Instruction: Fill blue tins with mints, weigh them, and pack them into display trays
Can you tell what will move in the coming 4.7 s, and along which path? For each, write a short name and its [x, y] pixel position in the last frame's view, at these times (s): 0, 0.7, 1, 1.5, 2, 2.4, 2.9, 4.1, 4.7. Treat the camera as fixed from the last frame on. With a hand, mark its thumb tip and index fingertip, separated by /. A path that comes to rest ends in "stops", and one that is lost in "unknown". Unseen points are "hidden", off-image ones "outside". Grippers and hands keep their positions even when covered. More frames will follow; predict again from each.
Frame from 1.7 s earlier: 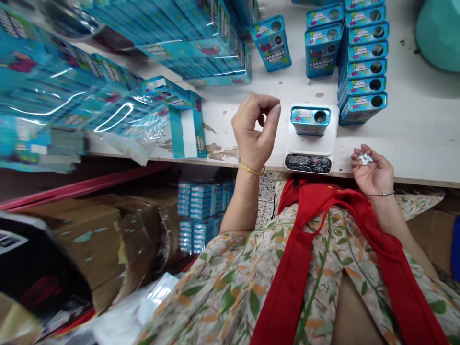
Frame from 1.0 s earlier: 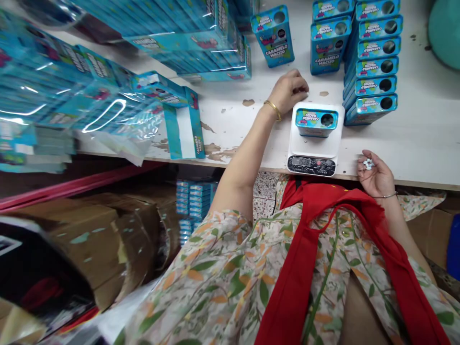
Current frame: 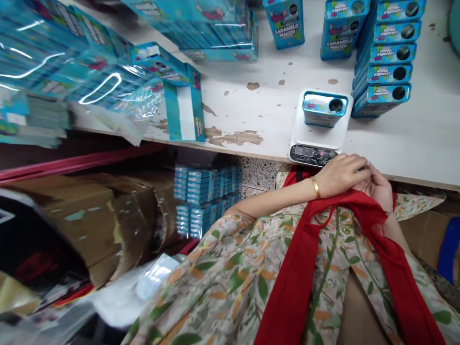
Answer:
blue mint tin: [323, 108] [323, 108] [323, 108] [323, 108] [338, 49] [339, 41] stops
blue mint tin: [285, 21] [285, 21] [285, 21] [285, 21] [285, 21] [285, 21] [322, 89] [327, 110] [327, 110]
handful of white mints: [363, 164] [359, 174] [363, 172] [362, 171] [363, 169] [366, 168] [360, 169] hidden [356, 160]
left hand: [367, 177]/[365, 175] [337, 108]/[338, 99] [295, 99]/[300, 83] [297, 93]/[298, 88] [334, 68]/[339, 43] [330, 9]/outside [326, 94]/[331, 59] [354, 171]/[355, 171] [344, 105]/[346, 100]
right hand: [367, 162]/[360, 161] [363, 164]/[357, 160] [365, 161]/[361, 158] [363, 161]/[358, 156] [365, 162]/[359, 157] [368, 162]/[362, 156] [361, 162]/[356, 157] [358, 159]/[351, 156] [363, 143]/[353, 137]

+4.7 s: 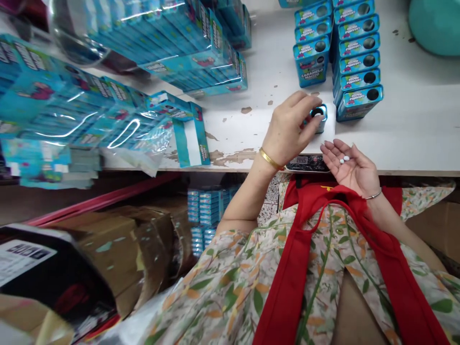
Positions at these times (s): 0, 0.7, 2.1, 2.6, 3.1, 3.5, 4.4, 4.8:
left hand: [319, 113]/[323, 108] [357, 171]/[356, 171] [270, 119]/[265, 104] [269, 130]/[267, 127] [265, 139]/[264, 135] stops
right hand: [348, 142]/[338, 139] [377, 148]/[351, 149] unknown

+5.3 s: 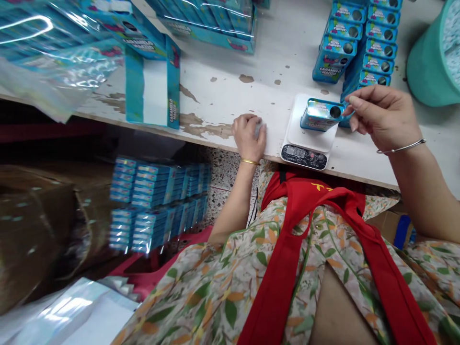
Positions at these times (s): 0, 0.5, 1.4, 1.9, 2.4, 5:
blue mint tin: [321, 115] [321, 115] [321, 115] [326, 117] [330, 79] [332, 76]
left hand: [264, 126]/[262, 121] [264, 126]/[261, 121] [265, 126]/[260, 121] [328, 125]/[333, 97] [329, 87]/[334, 57] outside
right hand: [346, 95]/[349, 101] [341, 101]/[343, 108] [360, 141]/[358, 152] [364, 147]/[357, 154] [439, 102]/[420, 121] unknown

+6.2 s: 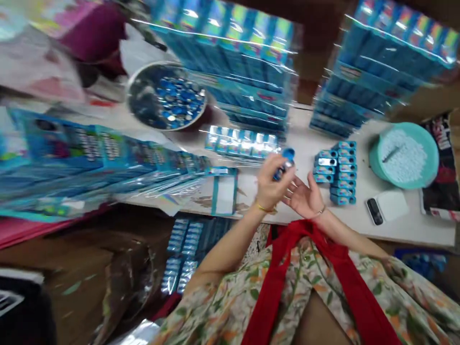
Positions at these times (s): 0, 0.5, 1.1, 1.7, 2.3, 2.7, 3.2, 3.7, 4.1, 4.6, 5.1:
handful of blue round caps: [284, 163] [363, 214] [353, 195] [355, 183] [350, 187] [351, 184] [352, 192] [352, 190] [351, 189] [346, 196] [351, 194]
left hand: [287, 166]/[283, 163] [371, 220]/[366, 210] [327, 162]/[326, 163] [324, 154]/[320, 149] [330, 165]/[330, 165] [326, 162]/[320, 160] [345, 187]/[342, 187] [324, 171]/[321, 170] [340, 178]/[337, 176] [331, 180]/[332, 180] [323, 178]/[319, 176]
right hand: [310, 171]/[292, 178] [367, 193]/[356, 193] [351, 183]/[345, 181] [355, 168]/[345, 171] [345, 174]/[339, 174] [350, 170]/[340, 176] [347, 178]/[341, 186] [350, 173]/[341, 182] [352, 171]/[344, 185] [341, 183]/[336, 187] [350, 182]/[339, 178]

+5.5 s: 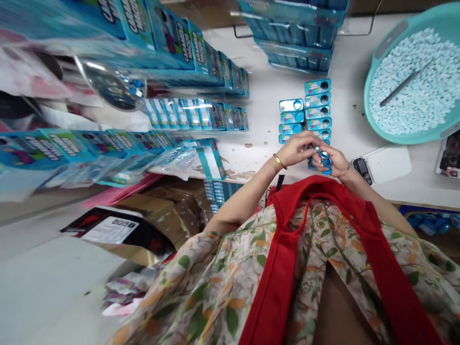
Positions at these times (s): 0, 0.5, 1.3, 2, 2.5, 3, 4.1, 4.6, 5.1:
handful of blue round caps: [324, 159] [336, 141] [325, 135] [331, 137] [332, 143] [336, 145] [338, 155] [335, 159] [339, 156]
left hand: [319, 153]/[321, 149] [320, 85]/[315, 87] [324, 119]/[325, 121] [323, 101]/[320, 99] [320, 111]/[322, 113] unknown
right hand: [315, 144]/[314, 149] [341, 116]/[331, 125] [334, 110]/[323, 127] [346, 108]/[329, 127] [345, 115]/[328, 132] [347, 116]/[331, 130] [345, 129]/[330, 140] [339, 135]/[327, 139] [339, 143]/[334, 143]

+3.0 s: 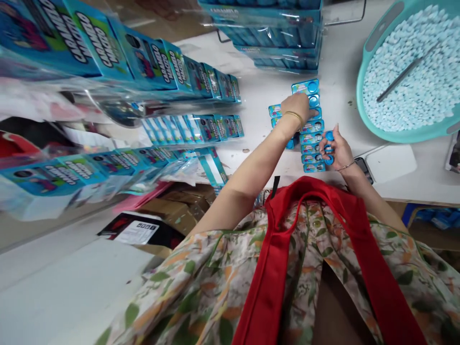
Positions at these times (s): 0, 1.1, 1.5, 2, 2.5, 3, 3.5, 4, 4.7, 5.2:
handful of blue round caps: [328, 149] [331, 159] [328, 164] [332, 160] [329, 161] [325, 166] [330, 167] [324, 172] [331, 181] [329, 188]
right hand: [338, 118]/[323, 133] [337, 132]/[322, 143] [330, 139]/[319, 142] [330, 148]/[327, 146] [316, 159]/[327, 139] [317, 166]/[320, 153] [323, 160]/[325, 153] [317, 171]/[328, 151] [336, 164]/[329, 153] [333, 167]/[324, 161]

